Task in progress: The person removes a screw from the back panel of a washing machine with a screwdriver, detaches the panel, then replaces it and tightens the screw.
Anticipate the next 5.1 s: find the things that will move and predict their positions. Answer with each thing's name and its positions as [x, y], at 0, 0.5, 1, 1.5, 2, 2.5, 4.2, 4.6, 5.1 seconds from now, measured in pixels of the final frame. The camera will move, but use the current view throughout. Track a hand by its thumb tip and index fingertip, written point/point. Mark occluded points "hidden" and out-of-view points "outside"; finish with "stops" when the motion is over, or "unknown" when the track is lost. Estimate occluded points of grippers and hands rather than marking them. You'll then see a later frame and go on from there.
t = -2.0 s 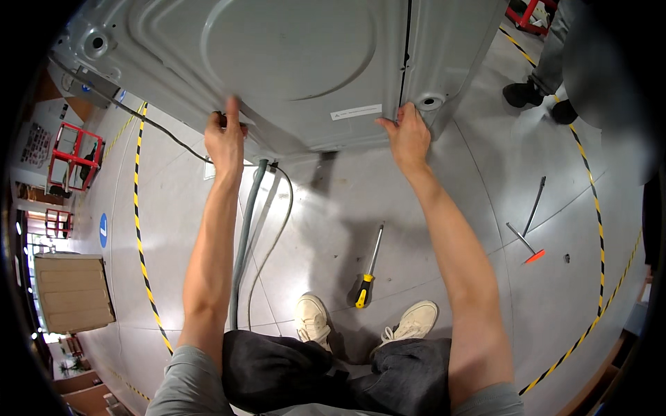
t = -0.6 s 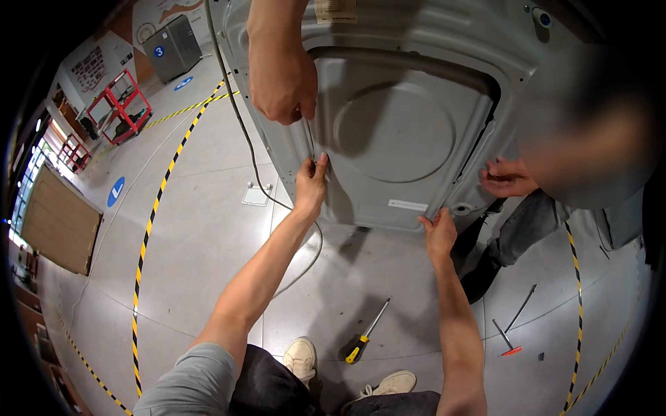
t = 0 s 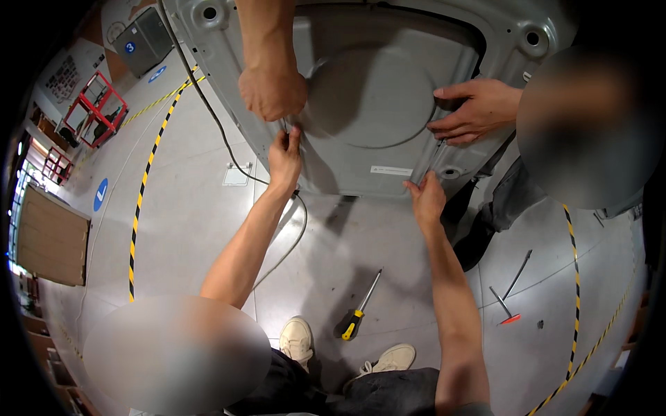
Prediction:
gray metal washing machine back panel: [373, 108] [372, 114] [384, 112] [384, 113] [387, 109] [371, 106] [361, 123] [362, 119] [362, 115]
left hand: [295, 126]/[296, 144] [294, 130]/[292, 148] [298, 128]/[307, 132] [294, 126]/[309, 133] [292, 122]/[306, 131] [284, 114]/[299, 124] [272, 126]/[285, 133] stops
right hand: [407, 184]/[424, 184] [405, 182]/[423, 182] [408, 184]/[425, 183] [404, 190]/[423, 186] [407, 188]/[424, 187] [407, 187]/[425, 185] [396, 213]/[414, 212] [400, 205]/[416, 206] [400, 196]/[415, 197]

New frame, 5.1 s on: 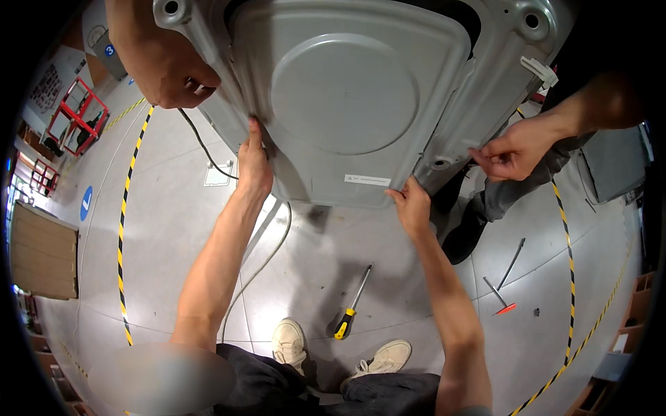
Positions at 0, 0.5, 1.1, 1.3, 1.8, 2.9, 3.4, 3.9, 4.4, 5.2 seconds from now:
gray metal washing machine back panel: [344, 106] [343, 116] [340, 124] [344, 115] [357, 119] [362, 127] [355, 125] [355, 112] [351, 100] [353, 89]
left hand: [250, 120]/[267, 126] [254, 128]/[272, 134] [260, 133]/[273, 141] [258, 125]/[275, 137] [264, 129]/[278, 148] [268, 141]/[279, 163] [265, 137]/[273, 165] [265, 127]/[274, 152] [264, 118]/[280, 136] [267, 105]/[276, 127]
right hand: [388, 190]/[404, 190] [387, 193]/[401, 192] [389, 195]/[403, 194] [393, 190]/[411, 192] [396, 200]/[412, 196] [402, 225]/[414, 217] [404, 222]/[417, 218] [404, 207]/[420, 205] [406, 189]/[421, 185] [403, 176]/[422, 177]

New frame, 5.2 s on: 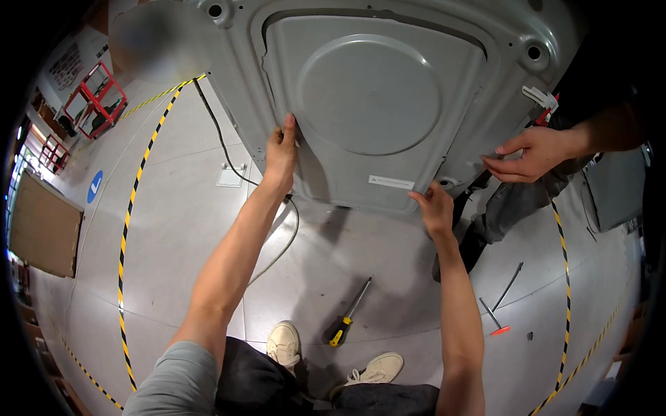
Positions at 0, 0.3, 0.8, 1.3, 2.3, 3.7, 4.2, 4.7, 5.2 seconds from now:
gray metal washing machine back panel: [369, 107] [369, 105] [380, 109] [381, 109] [378, 105] [393, 104] [396, 106] [387, 113] [383, 113]
left hand: [290, 113]/[295, 136] [292, 112]/[295, 138] [303, 124]/[298, 145] [311, 139]/[292, 151] [308, 134]/[285, 141] [320, 160]/[298, 163] [325, 162]/[302, 163] [323, 162]/[298, 164] [316, 164]/[296, 167]
right hand: [409, 193]/[427, 195] [410, 188]/[428, 191] [417, 188]/[428, 186] [418, 188]/[430, 189] [418, 180]/[434, 187] [421, 177]/[439, 185] [428, 175]/[435, 186] [425, 174]/[428, 190] [423, 182]/[433, 178]

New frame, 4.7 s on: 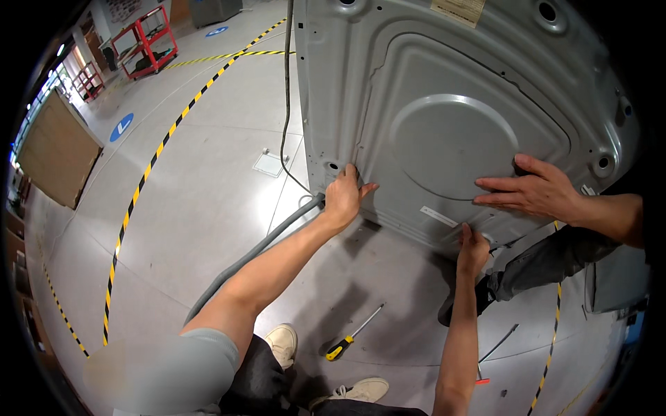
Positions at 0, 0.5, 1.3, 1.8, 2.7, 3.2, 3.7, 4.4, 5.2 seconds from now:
gray metal washing machine back panel: [452, 157] [447, 155] [438, 151] [438, 154] [446, 156] [448, 158] [448, 158] [441, 152] [435, 164]
left hand: [378, 185]/[352, 179] [369, 184]/[349, 180] [371, 184]/[348, 178] [373, 185]/[350, 182] [378, 189]/[359, 177] [416, 197]/[435, 164] [418, 187]/[437, 163] [411, 184]/[426, 159] [407, 196]/[417, 169]
right hand: [466, 224]/[463, 239] [461, 231]/[471, 230] [451, 227]/[485, 219] [428, 208]/[473, 187] [434, 199]/[476, 186] [432, 198]/[480, 188] [433, 198]/[480, 189] [459, 222]/[475, 226] [467, 226]/[467, 229]

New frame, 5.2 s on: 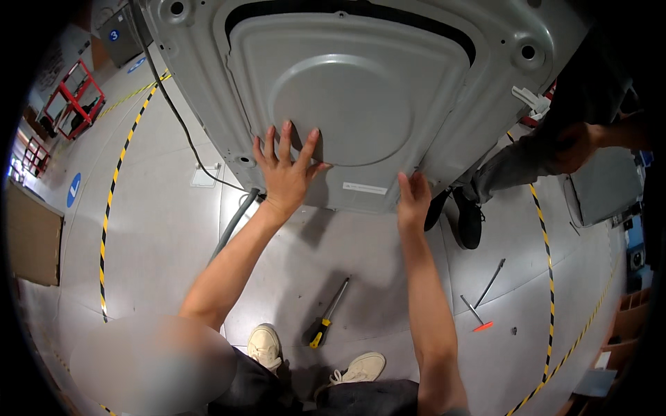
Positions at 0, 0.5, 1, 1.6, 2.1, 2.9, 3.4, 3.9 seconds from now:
gray metal washing machine back panel: [342, 121] [339, 169] [352, 251] [354, 200] [344, 153] [343, 136] [348, 123] [353, 111]
left hand: [324, 163]/[318, 132] [305, 205]/[289, 166] [282, 273]/[286, 300] [260, 219]/[282, 226] [260, 161]/[283, 168] [254, 144]/[275, 152] [258, 128]/[265, 150] [262, 115]/[260, 136]
right hand: [401, 173]/[404, 177] [401, 207]/[398, 203] [408, 289]/[398, 282] [411, 257]/[404, 248] [408, 202]/[397, 199] [407, 181]/[403, 181] [408, 168]/[411, 183] [413, 157]/[421, 166]

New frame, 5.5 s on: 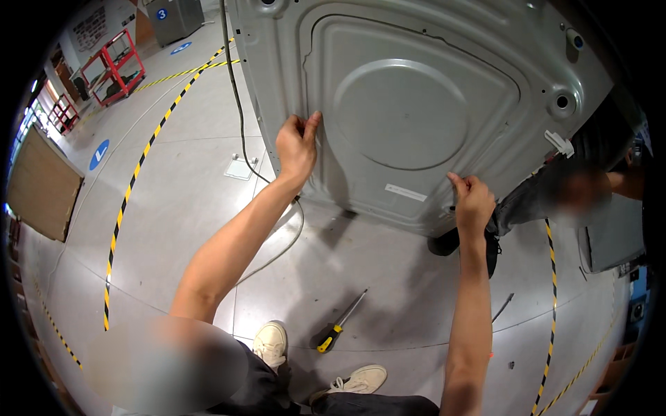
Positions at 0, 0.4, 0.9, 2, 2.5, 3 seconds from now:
left hand: [318, 114]/[308, 134] [321, 116]/[304, 137] [329, 116]/[283, 95] [325, 116]/[282, 99] [314, 114]/[316, 90] [384, 153]/[344, 94]

